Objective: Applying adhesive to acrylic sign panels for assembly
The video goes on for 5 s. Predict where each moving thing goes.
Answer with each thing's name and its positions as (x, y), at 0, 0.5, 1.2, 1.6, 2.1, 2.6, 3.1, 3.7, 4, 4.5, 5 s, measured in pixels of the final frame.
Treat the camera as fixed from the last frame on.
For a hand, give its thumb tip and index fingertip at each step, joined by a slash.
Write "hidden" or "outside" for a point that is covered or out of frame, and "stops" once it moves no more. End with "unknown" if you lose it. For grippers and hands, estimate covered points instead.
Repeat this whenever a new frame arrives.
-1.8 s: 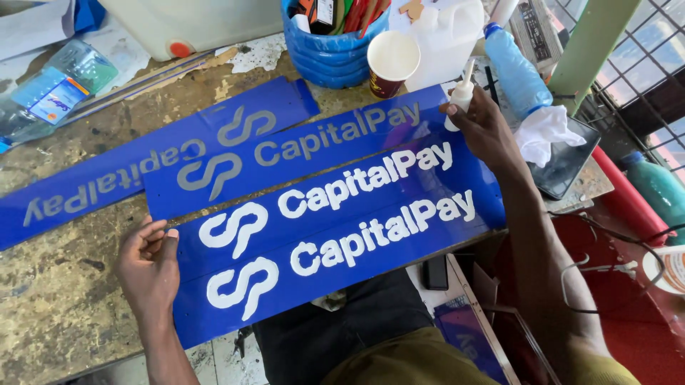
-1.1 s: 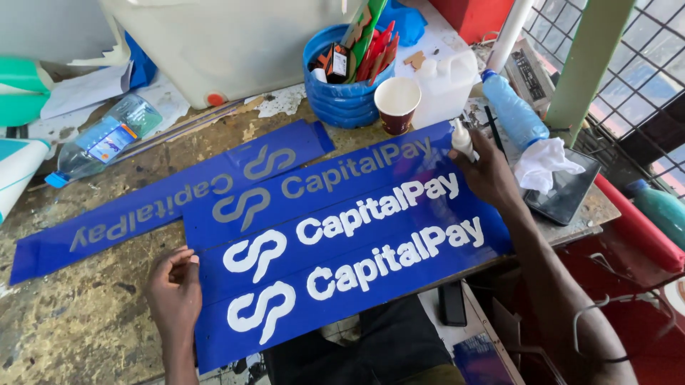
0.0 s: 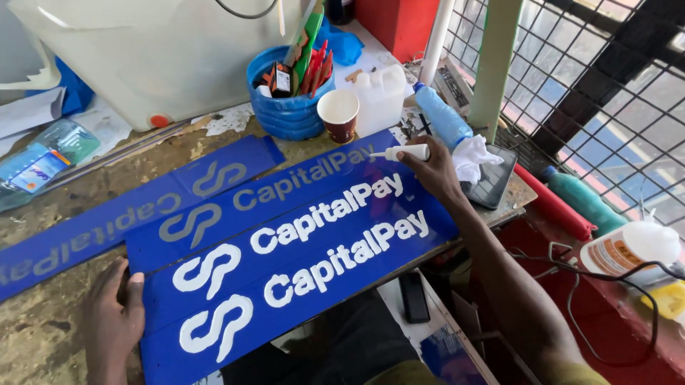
small white squeeze bottle: (408, 153) (405, 154) (405, 155) (402, 147) (400, 143) (401, 146) (398, 142) (401, 153) (394, 150) (400, 152) (387, 146)
right hand: (398, 152)/(406, 146) (393, 156)/(402, 149) (393, 156)/(401, 150) (391, 152)/(401, 146) (387, 146)/(397, 138) (389, 146)/(399, 138) (386, 145)/(396, 134) (388, 155)/(398, 144) (383, 153)/(393, 140) (387, 156)/(398, 145) (374, 151)/(383, 139)

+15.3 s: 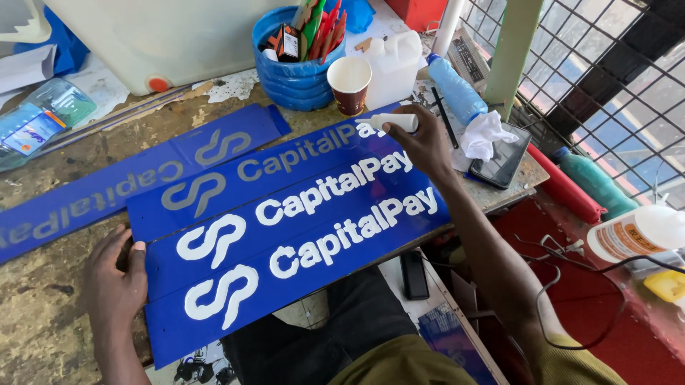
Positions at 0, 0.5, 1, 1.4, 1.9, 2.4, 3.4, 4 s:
small white squeeze bottle: (394, 123) (380, 132) (380, 129) (380, 129) (380, 128) (380, 126) (372, 126) (369, 127)
right hand: (382, 123)/(392, 114) (369, 137)/(378, 120) (370, 134)/(379, 119) (368, 134)/(379, 120) (369, 133)/(379, 118) (369, 132)/(379, 116) (360, 131)/(369, 115) (355, 133)/(365, 117)

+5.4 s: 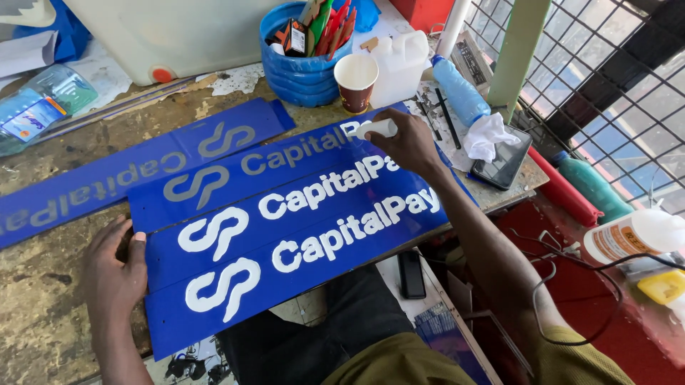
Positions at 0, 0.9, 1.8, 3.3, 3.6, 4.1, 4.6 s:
right hand: (366, 135)/(373, 120) (368, 137)/(375, 121) (362, 132)/(370, 116) (375, 122)/(380, 117) (363, 136)/(371, 124) (362, 142)/(369, 127) (356, 139)/(365, 123)

